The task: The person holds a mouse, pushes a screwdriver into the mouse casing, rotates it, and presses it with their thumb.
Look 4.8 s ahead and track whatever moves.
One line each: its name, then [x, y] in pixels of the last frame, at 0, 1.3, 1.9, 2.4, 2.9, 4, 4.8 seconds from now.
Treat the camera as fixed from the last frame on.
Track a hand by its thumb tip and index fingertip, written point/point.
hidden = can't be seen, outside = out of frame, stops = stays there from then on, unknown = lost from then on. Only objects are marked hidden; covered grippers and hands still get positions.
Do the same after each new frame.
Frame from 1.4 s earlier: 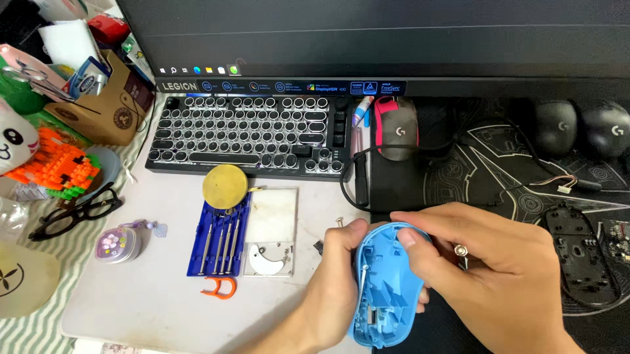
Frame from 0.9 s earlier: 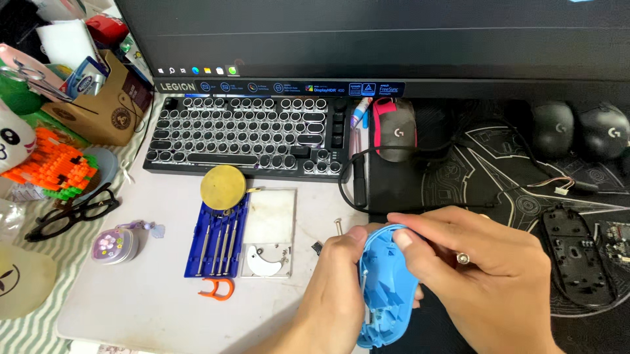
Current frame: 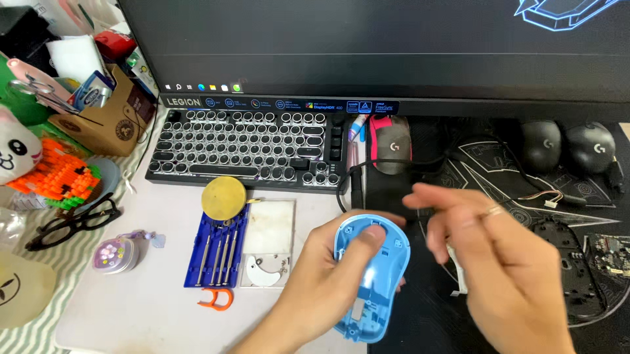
light blue mouse shell: [372, 277] [389, 286] [396, 287] [399, 287] [399, 285] [413, 303] [408, 337]
thin silver precision screwdriver: [480, 218] [428, 259] [434, 257] [437, 259] [432, 262] [454, 271] [434, 293]
left hand: [379, 225]/[401, 219] [373, 237]/[404, 217] [357, 228]/[406, 207] [362, 234]/[405, 204] [366, 237]/[409, 202] [409, 304]/[432, 234] outside/[440, 304]
right hand: [451, 215]/[412, 195] [408, 231]/[400, 238] [413, 233]/[404, 236] [417, 233]/[404, 235] [414, 247]/[411, 244] [430, 277]/[427, 270] [423, 304]/[457, 315]

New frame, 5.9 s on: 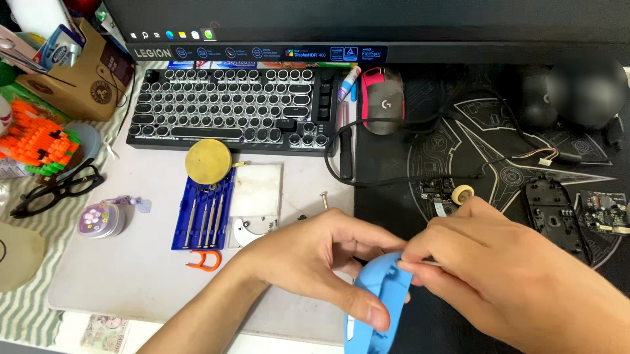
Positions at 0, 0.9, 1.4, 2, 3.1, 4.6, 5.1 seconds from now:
light blue mouse shell: [380, 305] [377, 304] [382, 285] [389, 262] [393, 257] [371, 232] [378, 240]
thin silver precision screwdriver: [431, 264] [424, 260] [454, 245] [443, 242] hidden [479, 226] [458, 216]
left hand: [379, 325]/[421, 276] [381, 318]/[414, 281] [389, 305]/[408, 231] [375, 285]/[383, 201] [401, 270]/[403, 201] [359, 194]/[398, 182] [373, 207]/[408, 185]
right hand: [417, 270]/[414, 272] [417, 267]/[419, 266] [408, 250]/[429, 234] [410, 269]/[409, 237] [410, 254]/[402, 262] [452, 219]/[442, 203] [424, 187]/[418, 187]

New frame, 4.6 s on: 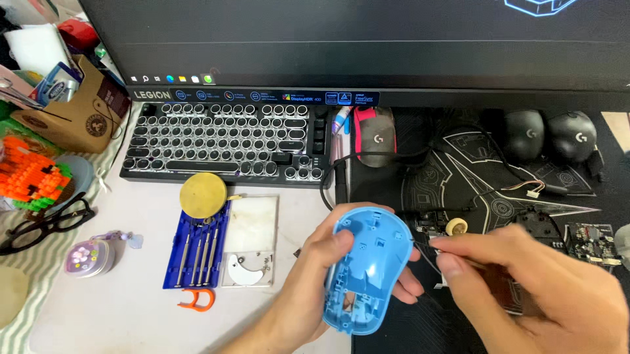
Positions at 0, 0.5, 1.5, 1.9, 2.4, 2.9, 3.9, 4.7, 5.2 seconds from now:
light blue mouse shell: [366, 269] [374, 277] [381, 283] [385, 294] [379, 299] [371, 291] [359, 264] [364, 270] [371, 266]
thin silver precision screwdriver: [472, 263] [451, 256] [465, 257] [465, 254] [455, 244] [456, 250] [460, 266] [439, 246] [458, 258]
left hand: [354, 232]/[392, 217] [368, 246]/[401, 219] [393, 265]/[411, 225] [395, 274]/[420, 237] [394, 278]/[419, 252] [380, 260]/[411, 236] [345, 231]/[384, 205] [354, 236]/[393, 206] [384, 288]/[386, 207]
right hand: [446, 255]/[435, 239] [417, 226]/[412, 226] [435, 237]/[427, 239] [443, 256]/[438, 267] [435, 260]/[439, 270] [425, 248]/[417, 248] [435, 254]/[425, 249] [417, 237]/[402, 235] [432, 253]/[418, 248]

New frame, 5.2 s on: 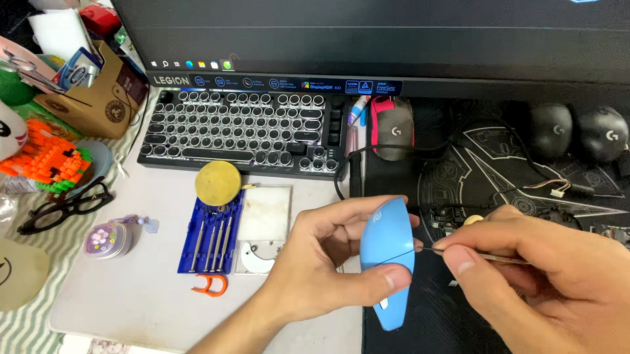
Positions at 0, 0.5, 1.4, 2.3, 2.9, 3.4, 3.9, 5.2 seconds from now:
light blue mouse shell: [388, 261] [392, 284] [391, 283] [387, 283] [367, 255] [365, 258] [370, 249] [365, 234]
thin silver precision screwdriver: [480, 257] [471, 268] hidden hidden [483, 237] [506, 232] [486, 239] [460, 261]
left hand: [402, 284]/[405, 202] [390, 293]/[429, 228] [397, 297]/[426, 233] [402, 301]/[424, 250] [332, 209]/[414, 206] [338, 207]/[414, 211] [336, 208]/[411, 206] [328, 201]/[393, 198]
right hand: [453, 250]/[438, 244] [440, 267]/[421, 258] [442, 285]/[412, 277] [453, 289]/[432, 282] [449, 226]/[438, 226] [485, 228]/[471, 222] [466, 237]/[467, 228] [441, 251]/[432, 251]

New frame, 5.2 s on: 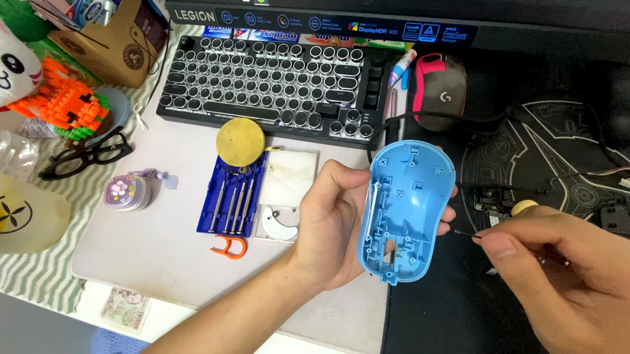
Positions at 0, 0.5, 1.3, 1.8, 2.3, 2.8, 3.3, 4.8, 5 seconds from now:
light blue mouse shell: [406, 211] [391, 213] [380, 199] [357, 215] [353, 209] [354, 196] [381, 205] stops
thin silver precision screwdriver: [517, 252] [525, 280] [511, 280] [482, 307] [501, 275] [448, 256] [452, 267] [478, 273] [483, 266]
left hand: [367, 172]/[441, 174] [342, 142]/[437, 162] [336, 142]/[416, 153] [283, 141]/[399, 164] [279, 143]/[391, 159] [290, 142]/[381, 147] [320, 143]/[404, 159] [311, 149]/[402, 177] [311, 153]/[403, 175]
right hand: [495, 238]/[481, 238] [468, 267]/[485, 253] [483, 278]/[476, 261] [479, 323]/[450, 291] [484, 284]/[453, 319] [431, 260]/[407, 250] [417, 273]/[403, 248] [425, 273]/[407, 250] [427, 269]/[409, 242]

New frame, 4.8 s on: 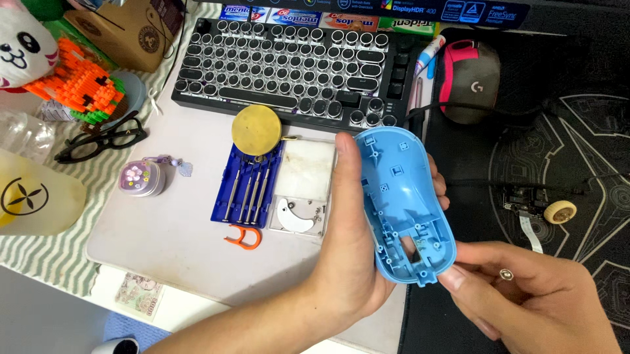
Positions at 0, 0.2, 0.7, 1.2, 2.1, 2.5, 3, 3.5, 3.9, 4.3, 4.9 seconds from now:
light blue mouse shell: [402, 205] [401, 204] [397, 215] [397, 209] [411, 214] [427, 228] [426, 224] [415, 216] [437, 240] [448, 271] [445, 271]
thin silver precision screwdriver: [504, 275] [509, 268] [503, 275] [494, 264] [467, 278] [479, 314] [479, 330] [601, 296] [597, 235] outside [590, 284]
left hand: [334, 138]/[431, 171] [334, 143]/[432, 169] [329, 153]/[428, 153] [333, 149]/[427, 168] [359, 138]/[425, 197] [387, 141]/[408, 215] [372, 137]/[432, 205] [346, 129]/[465, 156] [393, 159]/[489, 183] [424, 198]/[512, 234] [422, 189]/[500, 237]
right hand: [446, 273]/[426, 248] [449, 268]/[429, 239] [438, 279]/[427, 249] [438, 271]/[422, 257] [423, 301]/[432, 236] [432, 289]/[425, 263] [430, 294]/[429, 265] [591, 292]/[519, 268] [582, 230]/[534, 209] outside/[611, 235] [557, 275]/[545, 245]

